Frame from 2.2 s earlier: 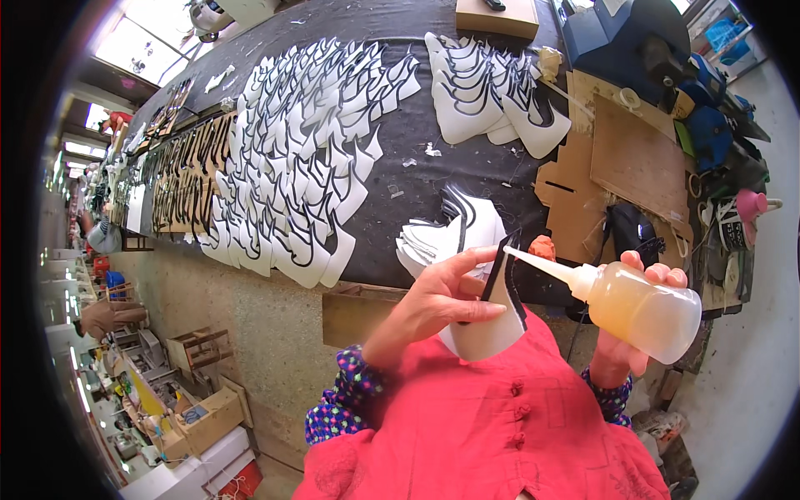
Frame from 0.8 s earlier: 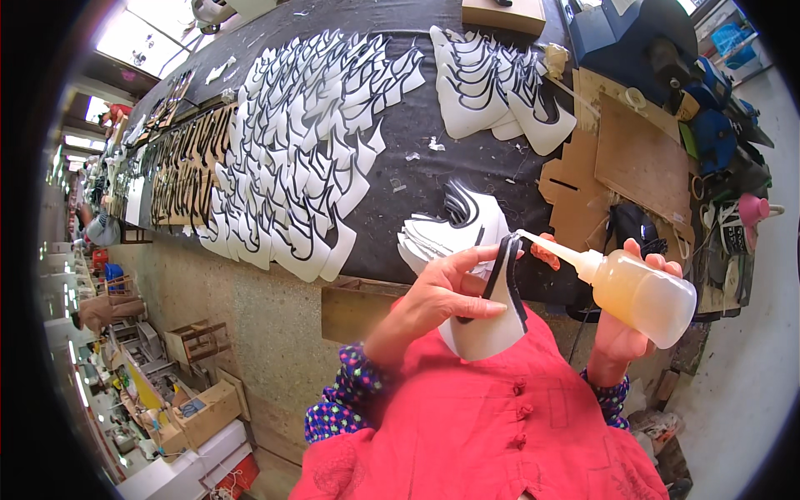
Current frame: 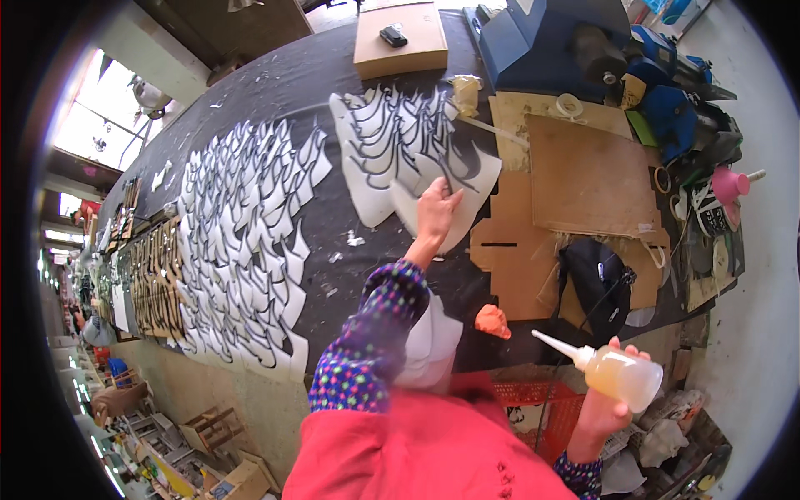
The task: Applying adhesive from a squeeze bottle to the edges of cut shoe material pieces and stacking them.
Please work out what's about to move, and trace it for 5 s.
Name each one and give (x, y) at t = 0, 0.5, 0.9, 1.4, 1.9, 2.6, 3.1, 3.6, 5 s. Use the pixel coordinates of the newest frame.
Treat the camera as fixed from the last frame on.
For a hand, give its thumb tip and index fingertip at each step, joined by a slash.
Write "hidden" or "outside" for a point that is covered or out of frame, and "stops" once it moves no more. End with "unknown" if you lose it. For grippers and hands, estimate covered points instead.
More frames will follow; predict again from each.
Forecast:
glue squeeze bottle: (619, 376) (614, 356) (608, 360) (573, 384) (552, 412) (559, 429) (545, 471) (546, 472) (546, 459)
white shoe piece with black trim: (438, 210) (471, 184) (477, 194) stops
white shoe piece with black trim: hidden hidden hidden (429, 309) (420, 313) (401, 413) (394, 458) (394, 463) (400, 450)
left hand: (461, 195)/(457, 181) (503, 169)/(496, 158) (492, 204)/(485, 185) (440, 338)/(417, 306) (425, 328)/(408, 311) (404, 411)/(406, 367) (397, 449)/(402, 396) (396, 453)/(401, 400) (403, 438)/(403, 383)
right hand: (626, 409)/(645, 349) (626, 378)/(635, 336) (615, 385)/(630, 334) (586, 425)/(606, 335) (567, 457)/(590, 363) (574, 481)/(600, 380) outside/(596, 443) outside/(590, 442) outside/(593, 428)

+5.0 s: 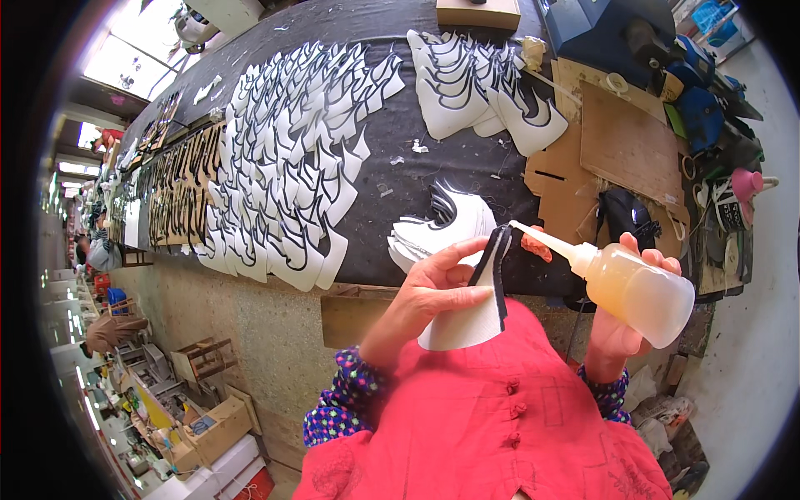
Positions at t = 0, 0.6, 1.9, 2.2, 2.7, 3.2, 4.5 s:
glue squeeze bottle: (634, 291) (629, 289) (622, 293) (630, 272) (666, 268) (655, 269) (625, 254)
white shoe piece with black trim: (471, 315) (470, 310) (470, 308) (483, 292) (543, 121) (541, 130) (534, 141)
left hand: (482, 293)/(485, 239) (487, 289)/(490, 239) (481, 288)/(485, 242) (485, 281)/(489, 238) (542, 127)/(533, 111) (558, 136)/(551, 122) (463, 246)/(444, 222)
right hand: (647, 341)/(668, 255) (635, 349)/(661, 250) (627, 358)/(656, 259) (646, 317)/(659, 241) (673, 291)/(683, 256) (665, 284)/(671, 260) (640, 287)/(645, 221)

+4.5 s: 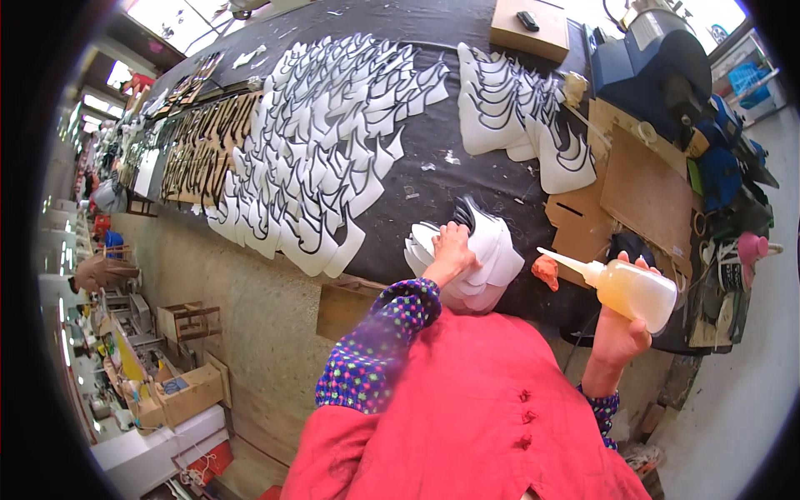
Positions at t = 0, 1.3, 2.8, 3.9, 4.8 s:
glue squeeze bottle: (632, 292) (629, 320) (625, 320) (641, 287) (515, 245)
white shoe piece with black trim: (478, 242) (474, 332) (483, 325) (463, 249) (431, 218)
left hand: (476, 261)/(463, 235) (490, 321)/(497, 258) (498, 316)/(508, 252) (468, 227)/(467, 205) (423, 187)/(428, 181)
right hand: (642, 323)/(654, 266) (628, 397)/(661, 287) (619, 388)/(657, 294) (646, 322)/(669, 266) (538, 258)/(520, 234)

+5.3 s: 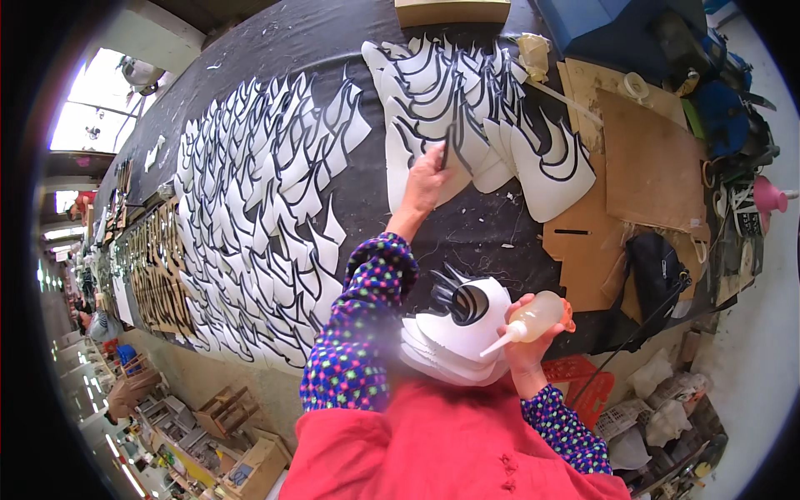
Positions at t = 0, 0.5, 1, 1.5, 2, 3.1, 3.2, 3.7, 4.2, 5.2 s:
glue squeeze bottle: (534, 317) (567, 318) (607, 326) (627, 337) (667, 461) (659, 459) (654, 466) (647, 472) (644, 478) (648, 448)
white shoe piece with black trim: hidden hidden (490, 308) (462, 368) (487, 494) (498, 494) (499, 494) (501, 493) (502, 491) (485, 498)
left hand: (456, 170)/(451, 142) (465, 165)/(458, 135) (500, 310)/(474, 300) (470, 354)/(459, 323) (502, 488)/(487, 439) (515, 480)/(502, 428) (515, 479)/(505, 427) (515, 475)/(504, 424) (519, 475)/(507, 420) (499, 474)/(484, 421)
right hand: (565, 329)/(536, 297) (596, 330)/(567, 294) (643, 340)/(607, 300) (661, 353)/(632, 308) outside/(714, 429) outside/(699, 434) outside/(694, 442) outside/(685, 451) outside/(683, 459) (655, 482)/(692, 419)

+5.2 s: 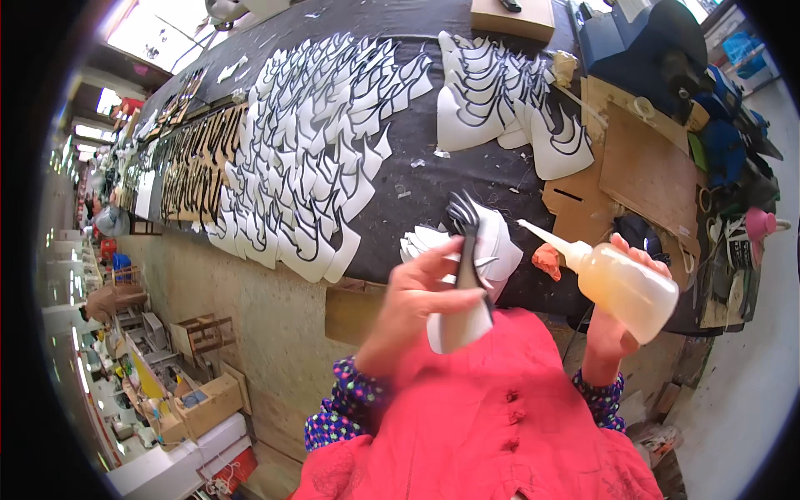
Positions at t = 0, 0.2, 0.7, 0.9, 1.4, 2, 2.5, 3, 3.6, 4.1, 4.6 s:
glue squeeze bottle: (622, 289) (652, 284) (657, 288) (655, 281) (644, 281) (639, 259) (619, 256) (614, 254) (640, 304) (632, 319) (629, 315)
white shoe piece with black trim: (461, 315) (429, 221) (509, 149) (518, 150) (530, 149) (538, 161) stops
white shoe piece with black trim: hidden hidden hidden hidden hidden (490, 242) (480, 246) (483, 242) (473, 323) (469, 334) (468, 332)
left hand: (478, 296)/(473, 237) (442, 201)/(425, 154) (541, 137)/(534, 122) (554, 138)/(546, 125) (563, 144)/(554, 130) (490, 253)/(479, 221) (486, 256)/(459, 236) (492, 261)/(492, 246) (496, 300)/(499, 255) (491, 313)/(497, 258) unknown
right hand: (640, 340)/(660, 262) (654, 325)/(679, 264) (664, 307)/(676, 277) (662, 298)/(674, 270) (653, 297)/(662, 269) (652, 281)/(656, 238) (638, 287)/(638, 224) (634, 284)/(633, 221) (645, 368)/(675, 262) (632, 392)/(669, 278) (618, 392)/(665, 282)

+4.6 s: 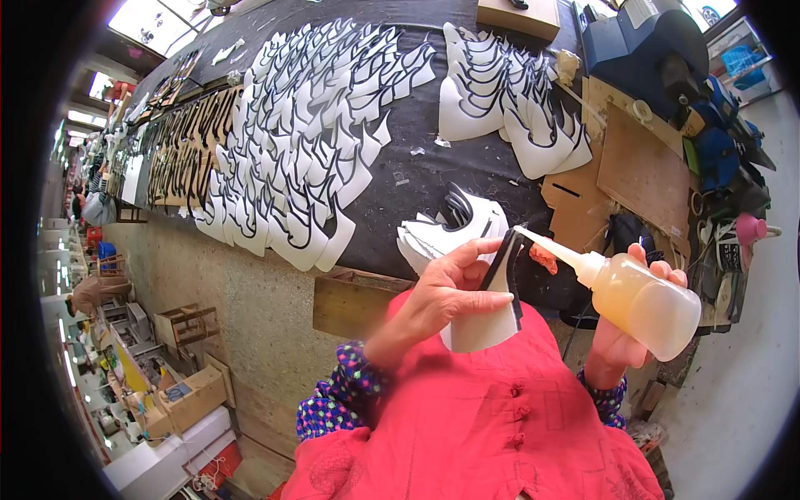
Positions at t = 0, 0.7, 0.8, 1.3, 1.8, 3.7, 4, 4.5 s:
glue squeeze bottle: (641, 302) (647, 305) (637, 306) (637, 260) (631, 261) (636, 276) (655, 301) (655, 315)
white shoe piece with black trim: (486, 318) (485, 315) (486, 314) (485, 269) (451, 117) (474, 133) stops
white shoe piece with black trim: hidden hidden hidden hidden (478, 227) (478, 269) (497, 306) (504, 319)
right hand: (632, 378)/(673, 272) (640, 375)/(682, 276) (630, 385)/(672, 276) (645, 300)/(664, 236) (640, 278)/(652, 247) (648, 301)/(651, 238) (665, 359)/(684, 269) (646, 390)/(686, 291)

